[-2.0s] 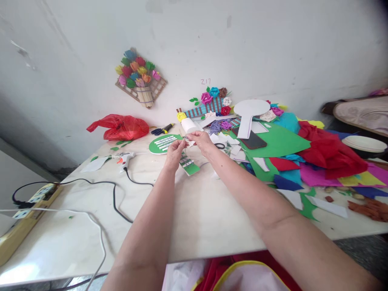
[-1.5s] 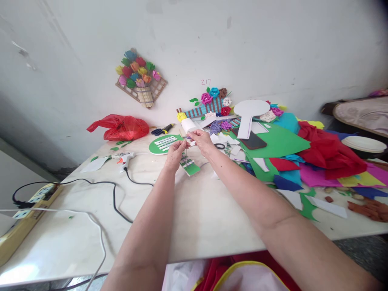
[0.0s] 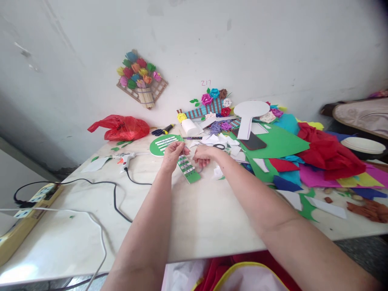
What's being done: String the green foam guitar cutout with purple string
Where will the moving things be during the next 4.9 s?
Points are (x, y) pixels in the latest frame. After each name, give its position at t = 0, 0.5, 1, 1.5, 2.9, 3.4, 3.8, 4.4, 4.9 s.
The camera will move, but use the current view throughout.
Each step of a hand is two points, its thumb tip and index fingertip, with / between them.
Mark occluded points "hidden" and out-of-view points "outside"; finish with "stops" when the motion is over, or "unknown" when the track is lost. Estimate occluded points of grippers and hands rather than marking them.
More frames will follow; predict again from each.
green foam guitar cutout: (173, 150) (173, 152) (172, 151) (170, 151) hidden (178, 141) (178, 140) (174, 140) (173, 139)
purple string: (189, 150) (185, 155) (181, 156) (178, 157) (190, 163) (195, 164) (193, 166) (187, 169) (186, 166)
left hand: (184, 144)/(184, 146) (178, 144)/(179, 147) (175, 144)/(175, 147) (171, 145)/(172, 147) (176, 140)/(176, 141) (184, 153)/(189, 142) (187, 155)/(191, 143) (183, 152)/(185, 141) (181, 150)/(184, 140)
right hand: (193, 162)/(195, 163) (192, 173)/(197, 171) (191, 170)/(195, 169) (185, 170)/(189, 172) unknown

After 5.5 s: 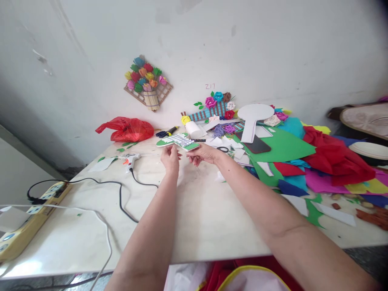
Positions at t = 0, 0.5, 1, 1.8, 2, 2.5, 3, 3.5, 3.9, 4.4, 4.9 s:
green foam guitar cutout: (178, 141) (176, 140) (171, 140) (161, 138) (161, 139) (156, 142) (147, 134) (158, 130) (171, 129) (193, 130) (198, 134)
purple string: (184, 157) (187, 163) (185, 163) (185, 166) (184, 167) (180, 161) (179, 163) (184, 155) (186, 145) (192, 155) (193, 162)
left hand: (176, 147)/(175, 146) (177, 146)/(185, 142) (176, 145)/(183, 137) (164, 145)/(179, 143) (163, 145)/(179, 144) (157, 144)/(168, 140) (157, 143)/(168, 142) (162, 145)/(174, 144) (171, 146)/(180, 149) (182, 148)/(192, 153) (187, 153)/(195, 154)
right hand: (186, 155)/(188, 156) (185, 156)/(191, 162) (183, 159)/(191, 167) (185, 168)/(190, 170) (182, 165)/(185, 166) (181, 164)/(184, 165) (191, 164)/(188, 166) (202, 160)/(199, 160) (191, 146)/(192, 149) (196, 136)/(193, 141) (200, 135)/(201, 140)

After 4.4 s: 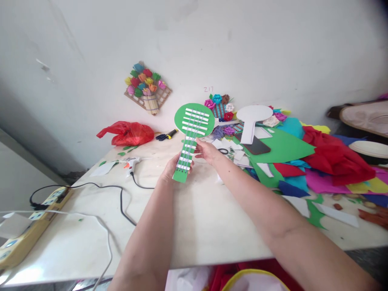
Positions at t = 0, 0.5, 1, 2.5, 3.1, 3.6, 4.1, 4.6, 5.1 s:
green foam guitar cutout: (192, 133) (197, 136) (206, 135) (207, 136) (207, 133) (204, 133) (204, 133) (204, 137) (204, 140)
purple string: (192, 158) (193, 164) (187, 169) (188, 163) (191, 150) (190, 151) (191, 151) (180, 168) (180, 170)
left hand: (182, 151)/(191, 156) (186, 155)/(195, 156) (173, 150)/(183, 154) (174, 154)/(172, 156) (173, 153)/(171, 157) (175, 152)/(174, 155) (178, 152)/(177, 162) (175, 151)/(172, 158) (172, 152)/(172, 159)
right hand: (196, 139)/(192, 143) (199, 138)/(201, 142) (204, 139)/(206, 142) (206, 139)/(210, 141) (203, 140)/(206, 143) (202, 141)/(203, 144) (202, 141)/(203, 143) (201, 142)/(202, 144) (201, 147)/(203, 153)

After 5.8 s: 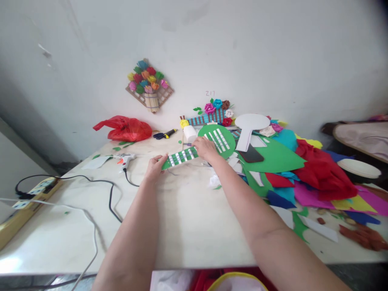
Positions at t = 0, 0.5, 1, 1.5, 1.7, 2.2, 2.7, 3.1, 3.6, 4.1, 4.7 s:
green foam guitar cutout: (203, 146) (203, 148) (203, 149) (206, 150) (207, 151) (206, 151) (205, 150) (203, 150) (202, 148) (189, 128) (196, 130)
purple string: (181, 158) (173, 172) (172, 173) (172, 173) (173, 174) (172, 172) (171, 172) (172, 173) (171, 173) (167, 169) (175, 167)
left hand: (168, 155)/(166, 162) (168, 154)/(167, 162) (162, 152)/(164, 159) (165, 152)/(166, 160) (167, 152)/(167, 161) (166, 153)/(166, 160) (164, 153)/(164, 159) (162, 153)/(163, 158) (160, 152)/(161, 158) (154, 150)/(154, 157) (164, 152)/(168, 158)
right hand: (196, 146)/(192, 147) (193, 144)/(190, 145) (189, 148)/(186, 150) (180, 155)/(179, 157) (178, 156)/(177, 159) (183, 154)/(183, 155) (198, 145)/(198, 147) (203, 142)/(204, 145) (186, 167)/(190, 169) (178, 160)/(177, 156) (176, 161)/(174, 162)

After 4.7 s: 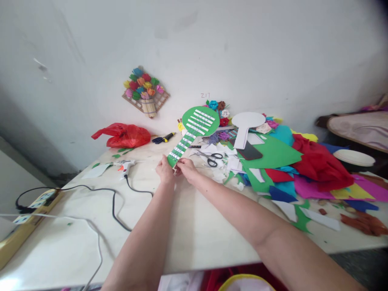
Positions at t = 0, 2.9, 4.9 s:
green foam guitar cutout: (194, 132) (221, 132) (196, 145)
purple string: (176, 170) (193, 169) (190, 159)
left hand: (164, 156)/(169, 161) (192, 161)/(187, 165) (187, 173)/(185, 173)
right hand: (177, 164)/(175, 165) (222, 136)/(205, 139) (196, 153)/(198, 149)

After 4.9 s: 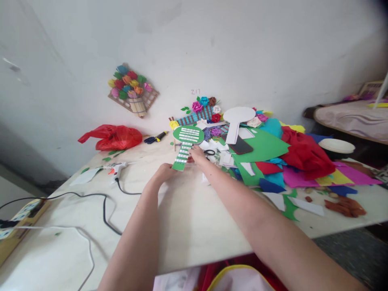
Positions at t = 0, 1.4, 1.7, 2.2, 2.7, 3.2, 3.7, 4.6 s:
purple string: (182, 158) (176, 163) (175, 162) (175, 162) (176, 163) (176, 163) (176, 161) (179, 157)
left hand: (180, 172)/(178, 172) (168, 174)/(167, 175) stops

